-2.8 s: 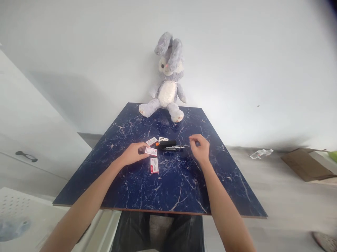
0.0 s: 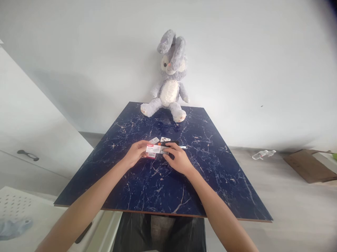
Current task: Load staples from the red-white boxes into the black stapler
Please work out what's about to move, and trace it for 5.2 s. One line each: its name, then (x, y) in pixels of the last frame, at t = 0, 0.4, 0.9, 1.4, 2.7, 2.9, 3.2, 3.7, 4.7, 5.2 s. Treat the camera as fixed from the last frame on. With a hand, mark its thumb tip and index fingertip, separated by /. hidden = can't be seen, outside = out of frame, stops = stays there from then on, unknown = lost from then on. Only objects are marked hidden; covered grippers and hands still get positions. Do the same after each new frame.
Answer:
red-white staple box: (151, 155) (151, 155) (151, 155) (151, 155) (151, 155) (151, 155) (151, 155) (151, 155) (147, 152) (146, 151)
red-white staple box: (154, 149) (154, 149) (156, 147) (159, 150) (163, 161) (163, 161) (163, 161) (163, 161) (163, 161) (169, 172)
left hand: (151, 146)/(152, 145) (150, 146)/(151, 145) (148, 146)/(151, 143) (155, 152)/(154, 149) (155, 152)/(155, 153) (155, 152)/(156, 153) (155, 153)/(156, 154) (155, 153)/(156, 154) (160, 154)/(159, 141) (150, 152)/(146, 145)
right hand: (166, 155)/(163, 153) (166, 152)/(167, 154) (170, 147)/(170, 147) (167, 151)/(168, 150) (181, 147)/(179, 146) (181, 148)/(179, 147) (181, 148)/(179, 147) (180, 149)/(179, 145) (173, 153)/(177, 136) (174, 172)/(170, 168)

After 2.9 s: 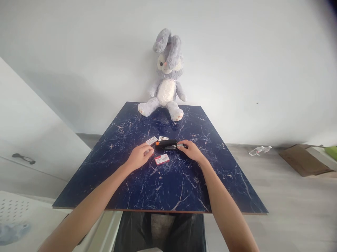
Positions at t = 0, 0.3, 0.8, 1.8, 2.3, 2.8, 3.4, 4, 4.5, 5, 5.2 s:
red-white staple box: (149, 152) (149, 152) (149, 152) (145, 150) (143, 150) (159, 153) (160, 157) stops
red-white staple box: (162, 160) (162, 160) (162, 160) (162, 160) (167, 170) (165, 168) (163, 165) (161, 154) stops
red-white staple box: (151, 141) (151, 141) (151, 141) (151, 141) (151, 141) (151, 141) (150, 144) (151, 143) (163, 151) (155, 148) (151, 148)
left hand: (153, 151)/(154, 152) (153, 152)/(155, 153) (153, 152)/(155, 153) (158, 153)/(157, 140) (148, 151)/(144, 144) (161, 158)/(164, 147) (151, 149)/(152, 144) (153, 150)/(153, 141) (162, 160)/(163, 144) (156, 154)/(157, 142) (154, 155)/(152, 143)
right hand: (179, 146)/(177, 145) (179, 146)/(176, 145) (178, 148)/(176, 144) (171, 152)/(174, 135) (172, 170)/(168, 166) (167, 176)/(159, 170) (165, 171)/(165, 164) (173, 144)/(173, 138) (171, 147)/(171, 144) stops

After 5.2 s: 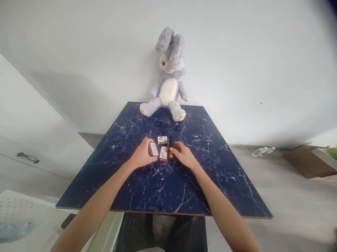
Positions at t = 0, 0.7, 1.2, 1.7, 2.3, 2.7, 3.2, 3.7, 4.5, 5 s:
red-white staple box: (163, 160) (163, 160) (163, 160) (163, 160) (163, 160) (163, 160) (163, 160) (163, 159) (164, 159) (170, 154)
red-white staple box: (164, 153) (164, 153) (164, 153) (164, 153) (164, 153) (164, 153) (164, 153) (164, 156) (164, 156) (170, 151)
red-white staple box: (154, 149) (162, 151) (164, 151) (164, 151) (164, 151) (164, 152) (164, 152) (164, 151) (164, 151) (170, 147)
white staple box with dark print: (163, 140) (163, 140) (163, 140) (163, 140) (163, 140) (162, 141) (164, 142) (164, 141) (165, 141) (170, 140)
left hand: (156, 156)/(154, 144) (165, 160)/(165, 144) (164, 159)/(162, 139) (164, 160)/(163, 141) (165, 160)/(166, 142) (158, 144)/(160, 138) (159, 145)/(165, 143) (165, 159)/(164, 139) (164, 163)/(165, 138) (172, 159)/(170, 134)
right hand: (171, 149)/(172, 145) (171, 148)/(171, 145) (172, 148)/(171, 145) (172, 148)/(171, 145) (172, 148)/(171, 145) (172, 149)/(171, 146) (171, 148)/(171, 146) (171, 149)/(171, 146) (172, 149)/(171, 145) (178, 145)/(177, 142)

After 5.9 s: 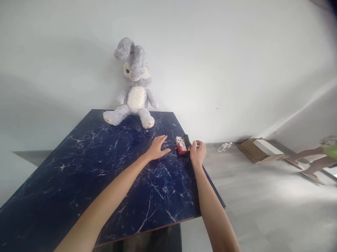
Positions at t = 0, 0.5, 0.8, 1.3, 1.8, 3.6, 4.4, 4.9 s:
black stapler with orange button: (187, 143) (187, 143) (187, 143) (187, 143) (187, 143) (185, 143) (139, 144) (102, 145)
red-white staple box: (181, 146) (181, 146) (181, 146) (181, 146) (181, 146) (181, 146) (108, 143) (106, 142)
white staple box with dark print: (179, 139) (179, 139) (179, 139) (179, 139) (179, 139) (179, 139) (120, 137) (116, 136)
left hand: (169, 150)/(167, 137) (123, 147)/(121, 153) (124, 147)/(122, 152) (124, 147)/(122, 153) (124, 148)/(121, 154) (108, 154)/(110, 150) (102, 151)/(102, 145) (105, 154)/(99, 140)
right hand: (196, 142)/(195, 142) (136, 144)/(140, 148) (136, 145)/(139, 148) (136, 145)/(139, 148) (136, 146)/(139, 149) (181, 138)/(183, 140) unknown

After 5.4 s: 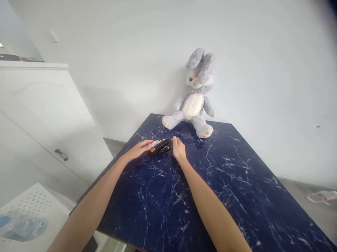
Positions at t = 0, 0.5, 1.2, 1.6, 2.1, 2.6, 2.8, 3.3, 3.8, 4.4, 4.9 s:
red-white staple box: (154, 144) (154, 144) (146, 136) (148, 137) (154, 139) (154, 138) (154, 137) (156, 138) stops
left hand: (150, 148)/(154, 142) (152, 148)/(153, 143) (143, 139)/(145, 134) (146, 139)/(147, 135) (151, 140)/(151, 137) (150, 139)/(151, 135) (150, 139)/(151, 135) (151, 140)/(152, 136) stops
right hand: (174, 138)/(169, 142) (175, 143)/(171, 140) (176, 143)/(172, 142) (172, 131)/(172, 131) (163, 132)/(163, 133) (160, 134)/(160, 134) (161, 132)/(160, 134) (163, 135)/(162, 132) (165, 134)/(164, 133) (164, 134)/(163, 133) (164, 134)/(162, 134)

